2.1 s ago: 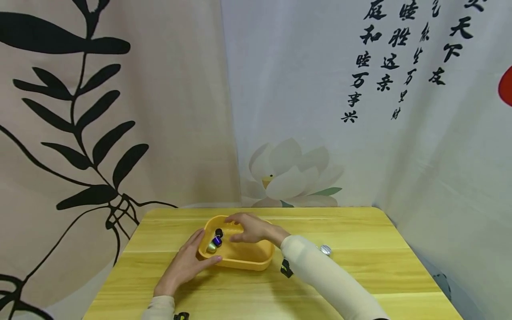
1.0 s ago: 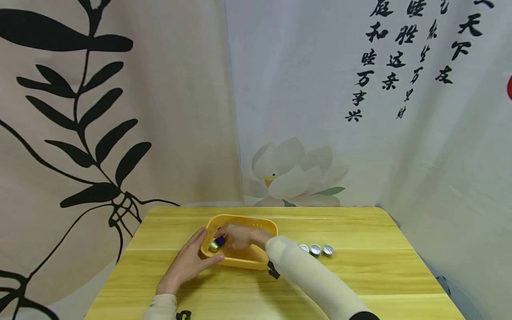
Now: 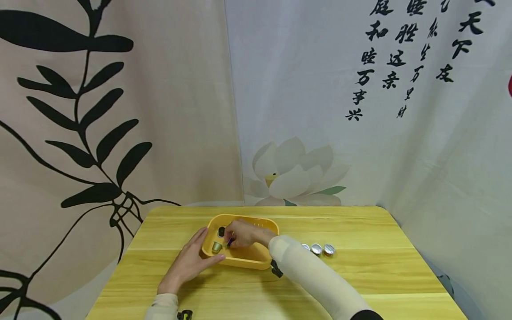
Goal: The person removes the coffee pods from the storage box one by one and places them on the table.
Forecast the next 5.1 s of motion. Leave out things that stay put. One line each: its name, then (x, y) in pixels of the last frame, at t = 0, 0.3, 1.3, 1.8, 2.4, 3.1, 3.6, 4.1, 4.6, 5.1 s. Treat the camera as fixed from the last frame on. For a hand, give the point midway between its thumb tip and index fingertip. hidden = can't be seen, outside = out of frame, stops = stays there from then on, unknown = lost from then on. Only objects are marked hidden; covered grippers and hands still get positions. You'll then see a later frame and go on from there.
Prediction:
purple coffee pod: (230, 243) (233, 239) (246, 225) (256, 223) (268, 225) (288, 232) (302, 240) (310, 250) (313, 259) (310, 263)
right hand: (224, 245) (226, 240) (237, 227) (247, 226) (259, 225) (281, 233) (293, 241) (302, 250) (304, 257) (302, 264)

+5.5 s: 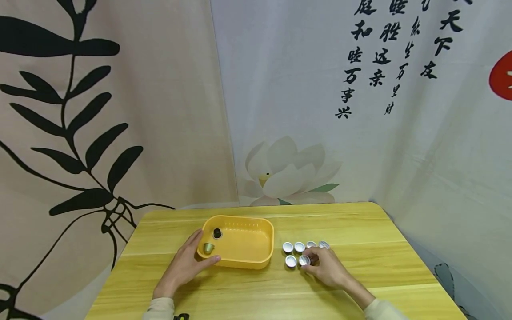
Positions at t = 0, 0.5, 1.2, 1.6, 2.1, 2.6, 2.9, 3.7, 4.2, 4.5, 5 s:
right hand: (296, 263) (294, 262) (295, 262) (296, 263) (302, 261) (300, 247) (295, 241) (271, 231) (252, 228) (241, 227) (226, 230)

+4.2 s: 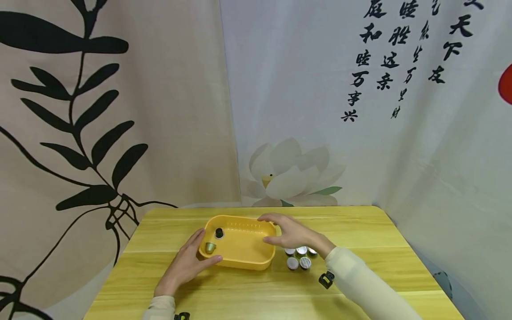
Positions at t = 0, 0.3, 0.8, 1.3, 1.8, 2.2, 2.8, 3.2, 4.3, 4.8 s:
green coffee pod: (210, 247) (210, 247) (210, 247) (210, 247) (210, 247) (210, 247) (210, 246) (210, 247) (215, 242) (222, 235)
right hand: (256, 229) (244, 228) (229, 230) (221, 233) (211, 238) (208, 242) (206, 246) (207, 245) (214, 239) (221, 234)

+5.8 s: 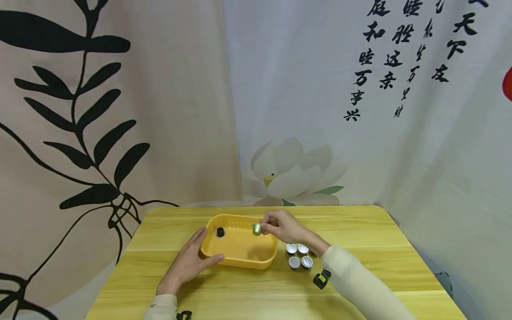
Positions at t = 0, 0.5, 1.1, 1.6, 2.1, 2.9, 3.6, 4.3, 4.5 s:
green coffee pod: (257, 229) (276, 236) (305, 245) (318, 254) (320, 258) stops
right hand: (256, 228) (275, 235) (304, 245) (316, 252) (317, 257) (318, 261) stops

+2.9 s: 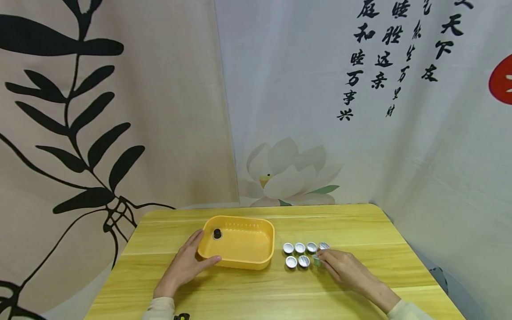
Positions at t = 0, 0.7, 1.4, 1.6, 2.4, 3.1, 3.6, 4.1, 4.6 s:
right hand: (314, 260) (317, 263) (316, 262) (316, 262) (314, 257) (300, 236) (274, 230) (251, 226) (236, 223)

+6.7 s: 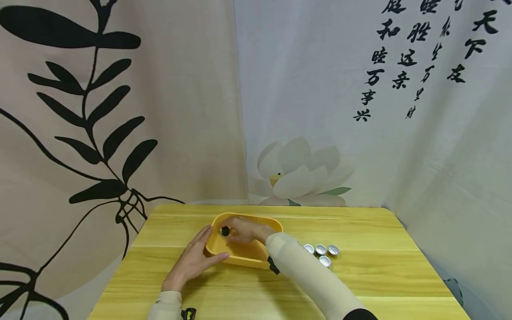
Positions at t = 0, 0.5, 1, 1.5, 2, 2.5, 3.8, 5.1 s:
black coffee pod: (226, 231) (228, 234) (230, 236) (236, 234) (244, 229) (251, 226) (276, 229) (316, 243)
right hand: (217, 233) (222, 235) (224, 237) (229, 233) (236, 228) (243, 224) (266, 229) (308, 243)

